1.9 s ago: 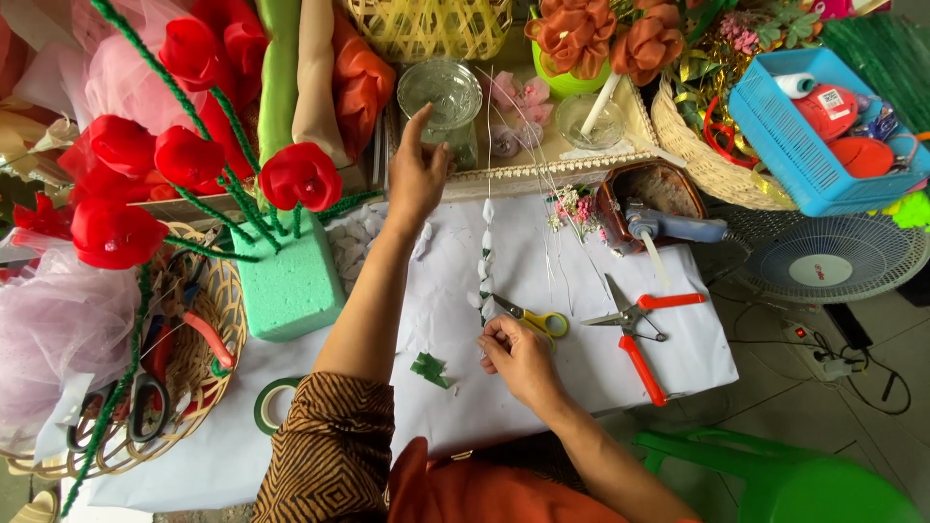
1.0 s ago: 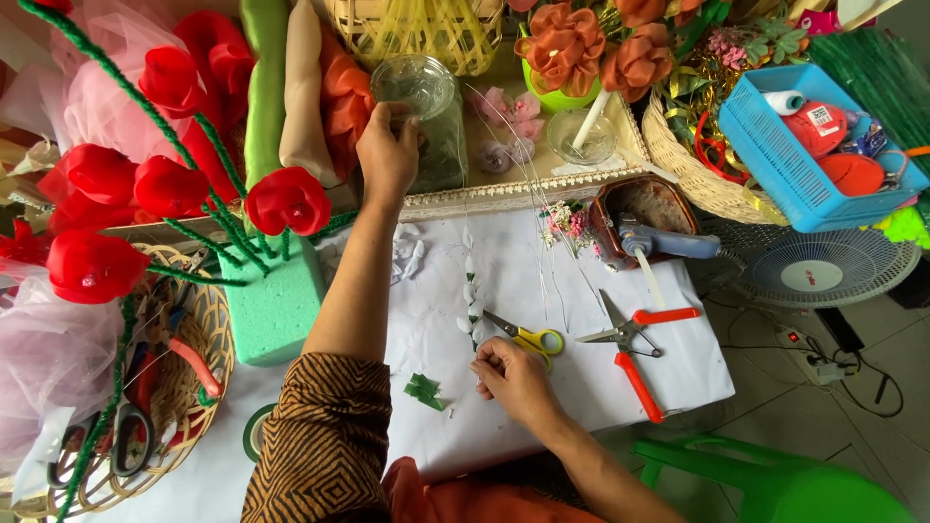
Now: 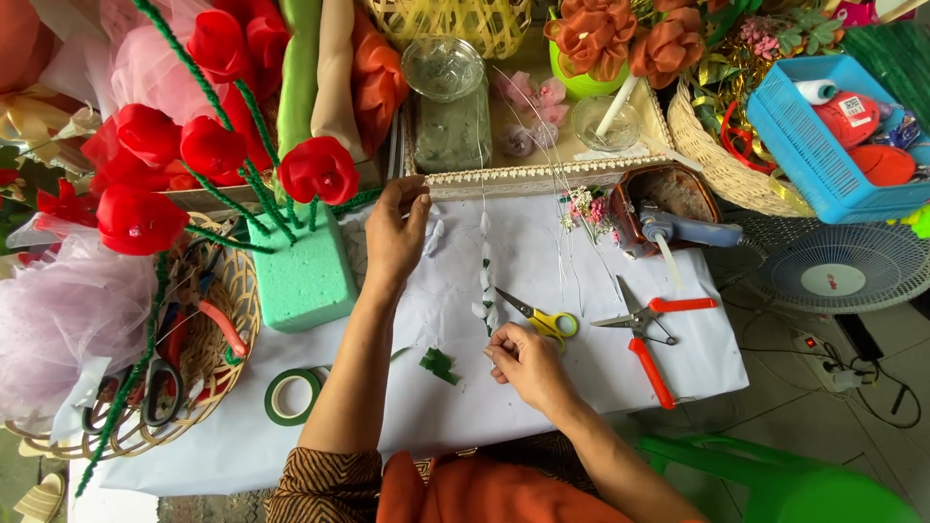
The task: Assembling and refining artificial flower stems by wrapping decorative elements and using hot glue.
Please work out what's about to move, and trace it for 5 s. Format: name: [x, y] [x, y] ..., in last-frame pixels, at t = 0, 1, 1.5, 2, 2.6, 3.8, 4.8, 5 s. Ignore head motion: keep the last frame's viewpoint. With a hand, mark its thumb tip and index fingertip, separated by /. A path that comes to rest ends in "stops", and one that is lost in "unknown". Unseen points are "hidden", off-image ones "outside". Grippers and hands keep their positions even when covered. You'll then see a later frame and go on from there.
small green floral tape piece: hidden hidden hidden hidden [438, 366] [460, 345] [446, 283] [445, 282]
left hand: [422, 196]/[420, 179] [416, 356]/[409, 330] [419, 372]/[414, 346] [404, 370]/[401, 348] [403, 391]/[400, 373] [450, 348]/[455, 347] [431, 291]/[431, 291] [430, 291]/[431, 286]
right hand: [489, 352]/[491, 353] [507, 345]/[516, 344] [481, 251]/[518, 281] [496, 264]/[490, 261] [452, 388]/[454, 377] [471, 335]/[475, 337] [694, 246]/[681, 217] [697, 251]/[686, 207]

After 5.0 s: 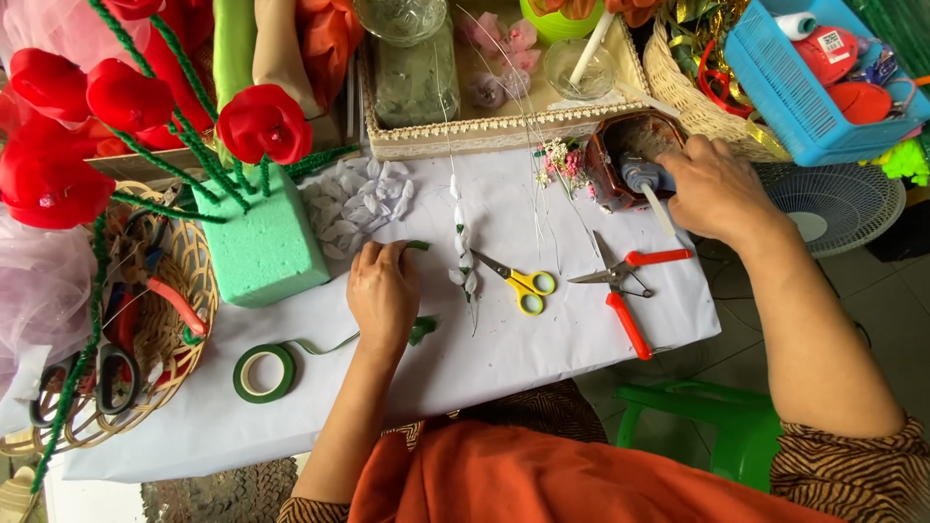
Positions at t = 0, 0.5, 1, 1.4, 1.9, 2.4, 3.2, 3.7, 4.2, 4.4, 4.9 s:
blue-grey hot glue gun: [650, 174] [696, 183] [492, 272] [453, 268] [445, 264] [447, 262] stops
left hand: [400, 256]/[402, 250] [401, 261]/[400, 249] [400, 288]/[399, 268] [406, 295]/[400, 275] [400, 295]/[395, 269] [400, 297]/[396, 267] [394, 289]/[396, 260] [390, 288]/[396, 259] stops
right hand: [673, 200]/[662, 155] [687, 212]/[703, 200] [505, 294]/[498, 265] [461, 292]/[463, 262] [454, 288]/[461, 258] [453, 290]/[461, 258] [452, 291]/[459, 257] [455, 288]/[464, 262] [454, 287]/[466, 268] [454, 287]/[465, 269] [449, 282]/[464, 268]

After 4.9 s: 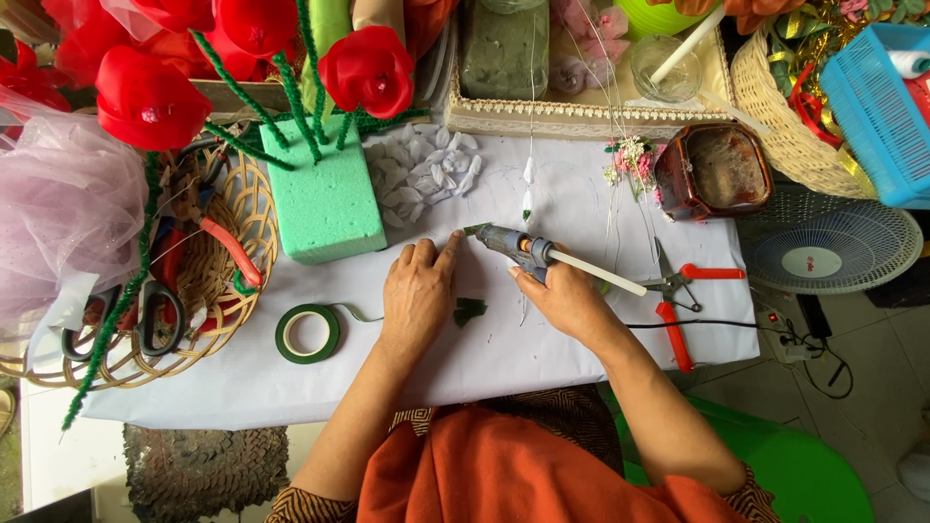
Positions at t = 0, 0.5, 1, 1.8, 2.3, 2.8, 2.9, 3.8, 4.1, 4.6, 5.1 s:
blue-grey hot glue gun: [517, 247] [516, 248] [522, 249] [518, 250] [523, 250] [510, 259] [509, 258] [516, 264] [508, 265] [517, 262] [518, 264]
small green floral tape piece: [477, 230] [477, 228] [479, 228] [479, 229] [481, 228] [466, 242] stops
left hand: [446, 264]/[458, 236] [447, 262]/[458, 236] [448, 260]/[460, 236] [448, 269]/[460, 239] [447, 266]/[462, 240] [439, 280]/[447, 250] [439, 280]/[448, 249] [439, 278]/[450, 248] [441, 281]/[449, 249] [440, 282]/[448, 250] [435, 295]/[447, 267]

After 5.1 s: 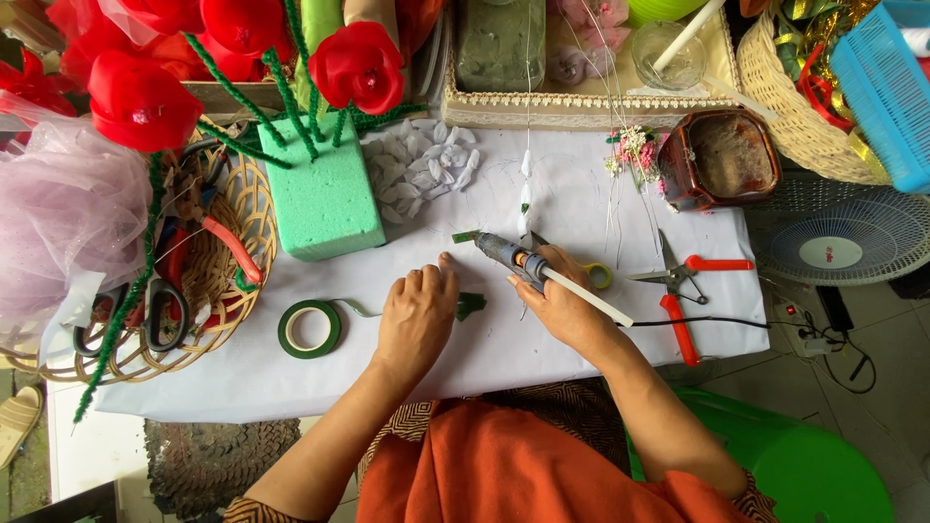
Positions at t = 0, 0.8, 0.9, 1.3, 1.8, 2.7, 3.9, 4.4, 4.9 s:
blue-grey hot glue gun: [516, 257] [520, 256] [521, 257] [523, 256] [518, 255] [530, 255] [559, 233] [607, 185] [613, 189]
small green floral tape piece: [465, 237] [465, 237] [465, 237] [465, 237] [465, 237] [465, 237] [481, 218] [528, 164] [532, 178]
left hand: [433, 289]/[445, 261] [442, 277]/[427, 291] [444, 278]/[432, 284] [444, 287]/[437, 282] [444, 288]/[437, 282] [444, 288]/[437, 282] [433, 286]/[428, 274] [478, 255]/[475, 241] [458, 225]/[468, 209]
right hand: [515, 274]/[526, 263] [520, 278]/[531, 262] [521, 277]/[532, 262] [522, 277]/[538, 260] [512, 275]/[529, 257] [525, 277]/[541, 263] [538, 260]/[554, 289] [578, 211]/[591, 238] [590, 213]/[598, 231]

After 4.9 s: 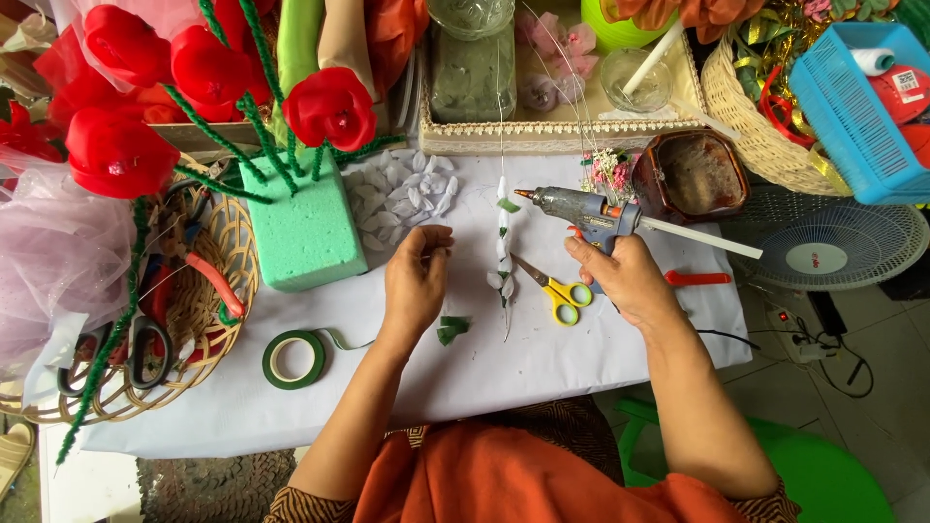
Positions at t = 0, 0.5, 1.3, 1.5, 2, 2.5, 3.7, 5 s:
blue-grey hot glue gun: [586, 212] [642, 209] [792, 163] [866, 160] [706, 183] [724, 199] stops
left hand: [439, 252]/[448, 236] [467, 246]/[468, 230] [487, 329]/[483, 321] [485, 330]/[489, 323] [445, 326]/[445, 320] [449, 321]/[462, 342] [494, 327]/[485, 332] [491, 332]/[483, 336]
right hand: [564, 237]/[572, 254] [616, 232]/[622, 240] [770, 192]/[780, 172] [825, 186]/[830, 170] [712, 206]/[717, 181] [837, 202]/[835, 180] [531, 248]/[532, 234] [509, 215]/[518, 204]

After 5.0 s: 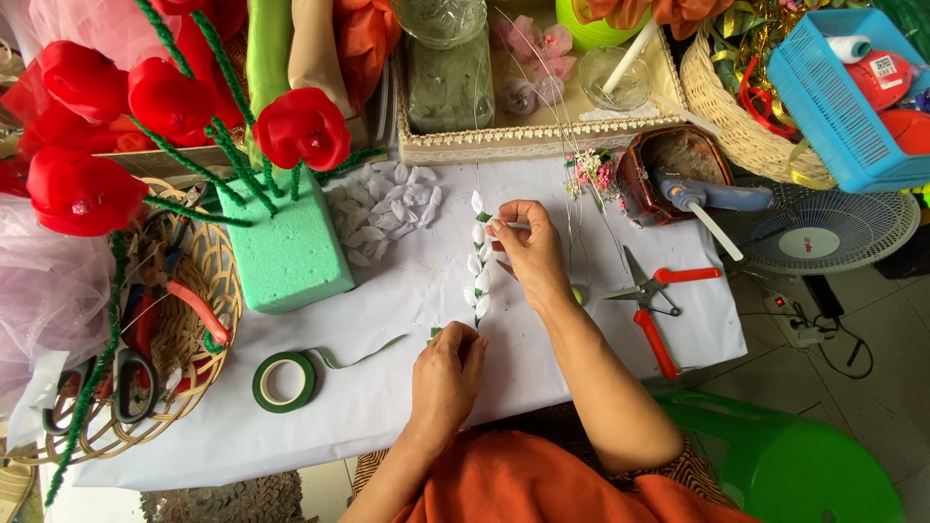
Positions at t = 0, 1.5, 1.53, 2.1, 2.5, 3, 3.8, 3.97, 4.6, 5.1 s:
left hand: [482, 342]/[475, 346] [479, 332]/[461, 345] [478, 330]/[461, 341] [459, 217]/[452, 223] [469, 210]/[463, 220] [465, 206]/[463, 217] [465, 207]/[464, 218] [465, 208]/[462, 220] [473, 212]/[463, 225] [473, 209]/[475, 210]
right hand: [494, 222]/[502, 211] [483, 216]/[491, 213] [483, 216]/[491, 213] [476, 209]/[487, 208] [477, 207]/[485, 207] [479, 203]/[482, 202] [476, 209]/[485, 207] [478, 210]/[498, 200] [485, 212]/[476, 210] [487, 203]/[487, 206]

